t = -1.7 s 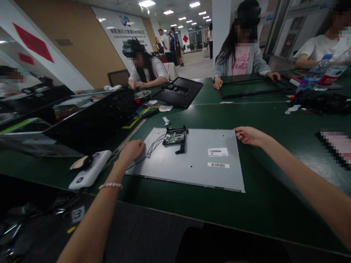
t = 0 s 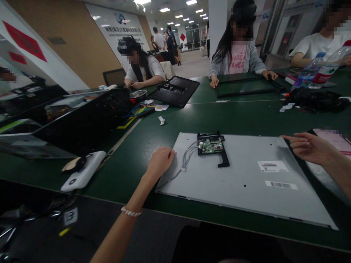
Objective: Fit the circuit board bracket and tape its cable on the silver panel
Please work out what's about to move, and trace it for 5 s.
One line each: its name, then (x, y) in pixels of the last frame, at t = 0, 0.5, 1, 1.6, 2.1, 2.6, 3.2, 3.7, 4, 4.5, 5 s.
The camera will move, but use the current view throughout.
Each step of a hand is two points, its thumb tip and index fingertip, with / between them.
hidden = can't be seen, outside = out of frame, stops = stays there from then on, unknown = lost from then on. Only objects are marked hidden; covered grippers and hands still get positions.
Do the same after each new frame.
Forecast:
silver panel: (236, 172) (241, 172) (248, 166) stops
black circuit board bracket with cable: (211, 146) (211, 146) (211, 146) (211, 146) (211, 146) (225, 145) (237, 156) stops
left hand: (174, 152)/(172, 159) (177, 152)/(174, 160) (180, 153)/(178, 160) (179, 152)/(177, 160) (207, 154)/(206, 129) (213, 156)/(213, 130) (227, 168)/(226, 138) (207, 164)/(208, 135) (215, 159)/(211, 134) (225, 169)/(227, 137) (224, 170)/(227, 139)
right hand: (294, 137)/(287, 135) (299, 137)/(287, 133) (295, 137)/(293, 132) (282, 141)/(282, 136) (280, 142)/(281, 135) (280, 143)/(281, 134) (279, 142)/(281, 134) (277, 140)/(279, 132) (279, 138)/(280, 129) (251, 165)/(247, 139) (249, 168)/(245, 142)

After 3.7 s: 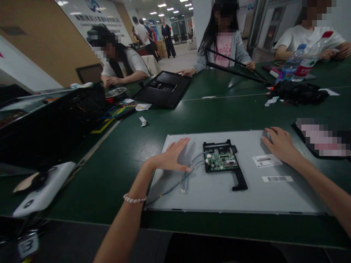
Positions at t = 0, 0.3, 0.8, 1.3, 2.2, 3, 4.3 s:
short white tape piece: (144, 124) (144, 124) (144, 124) (144, 124) (142, 125) (141, 124) (218, 137)
left hand: (191, 171)/(192, 138) (198, 165)/(195, 136) (209, 175)/(210, 140) (208, 177)/(211, 142) (142, 130)/(144, 124) (141, 129)/(142, 124) (215, 140)/(217, 141)
right hand: (263, 138)/(265, 129) (264, 136)/(266, 127) (237, 169)/(232, 141) (235, 172)/(229, 144) (235, 170)/(231, 142) (235, 170)/(231, 142) (235, 172)/(226, 153)

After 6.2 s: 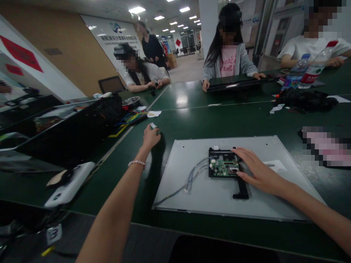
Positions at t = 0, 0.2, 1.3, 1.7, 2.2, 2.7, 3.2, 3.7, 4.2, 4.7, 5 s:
long white tape strip: (153, 126) (153, 126) (193, 169) (195, 173) (198, 176) stops
left hand: (161, 135)/(161, 130) (159, 134)/(158, 130) (199, 190)/(201, 176) (206, 199)/(212, 188) (196, 183)/(200, 176) (196, 181)/(198, 173) (203, 183)/(194, 167) (203, 183)/(192, 165) (198, 180)/(189, 165) (196, 181)/(193, 167) (198, 183)/(195, 168)

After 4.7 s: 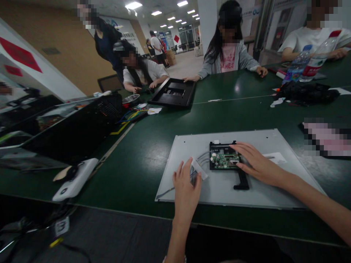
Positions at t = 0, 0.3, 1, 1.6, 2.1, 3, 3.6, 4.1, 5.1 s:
silver panel: (233, 168) (233, 168) (233, 168) (233, 168) (233, 168) (233, 168) (233, 168) (222, 165) (200, 160)
long white tape strip: (199, 169) (199, 169) (199, 168) (199, 169) (199, 168) (131, 153) stops
left hand: (197, 174)/(193, 160) (198, 175)/(195, 161) (199, 176)/(195, 162) (199, 175)/(195, 161) (198, 175)/(194, 161) (198, 175)/(192, 159) (198, 202)/(203, 190) (184, 199)/(191, 187) (180, 189)/(184, 175)
right hand: (238, 165)/(229, 147) (238, 164)/(229, 147) (239, 164)/(230, 146) (247, 153)/(242, 139) (264, 146)/(264, 134) (274, 144)/(275, 136) (279, 142)/(281, 140) (271, 143)/(271, 140) (251, 153)/(247, 149)

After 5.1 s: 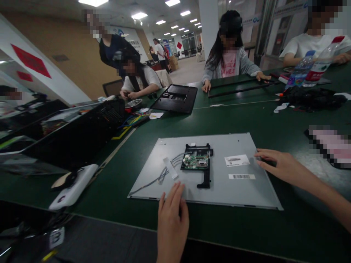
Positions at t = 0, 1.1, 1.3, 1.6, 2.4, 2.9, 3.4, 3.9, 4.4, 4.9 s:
silver panel: (204, 169) (193, 168) (192, 167) (190, 167) (179, 162) (165, 159) (158, 158) stops
black circuit board bracket with cable: (196, 159) (196, 159) (196, 159) (196, 159) (196, 159) (196, 159) (196, 159) (196, 159) (196, 159) (156, 150)
left hand: (182, 201)/(186, 185) (262, 209)/(250, 184) (265, 208)/(248, 182) (258, 203)/(245, 181) (230, 194)/(223, 175) (207, 188)/(204, 174) (195, 186)/(192, 173) (196, 187)/(193, 174) (189, 184)/(184, 168) (160, 153)/(156, 146)
right hand: (258, 162)/(253, 157) (250, 181)/(240, 165) (250, 180)/(240, 165) (251, 181)/(239, 165) (249, 185)/(237, 169) (248, 185)/(236, 171) (248, 186)/(235, 171) (229, 184)/(218, 165) (191, 184)/(185, 170) (189, 192)/(184, 173)

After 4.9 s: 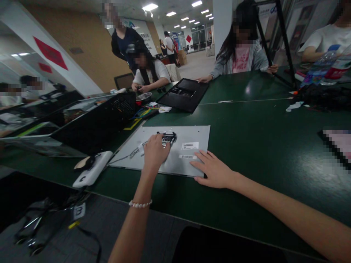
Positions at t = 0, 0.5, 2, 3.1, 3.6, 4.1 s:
black circuit board bracket with cable: (165, 141) (161, 138) (157, 134) (156, 138) stops
left hand: (168, 143)/(165, 137) (169, 142)/(166, 139) (164, 136)/(162, 134) (154, 141)/(149, 135) (138, 152)/(140, 152) unknown

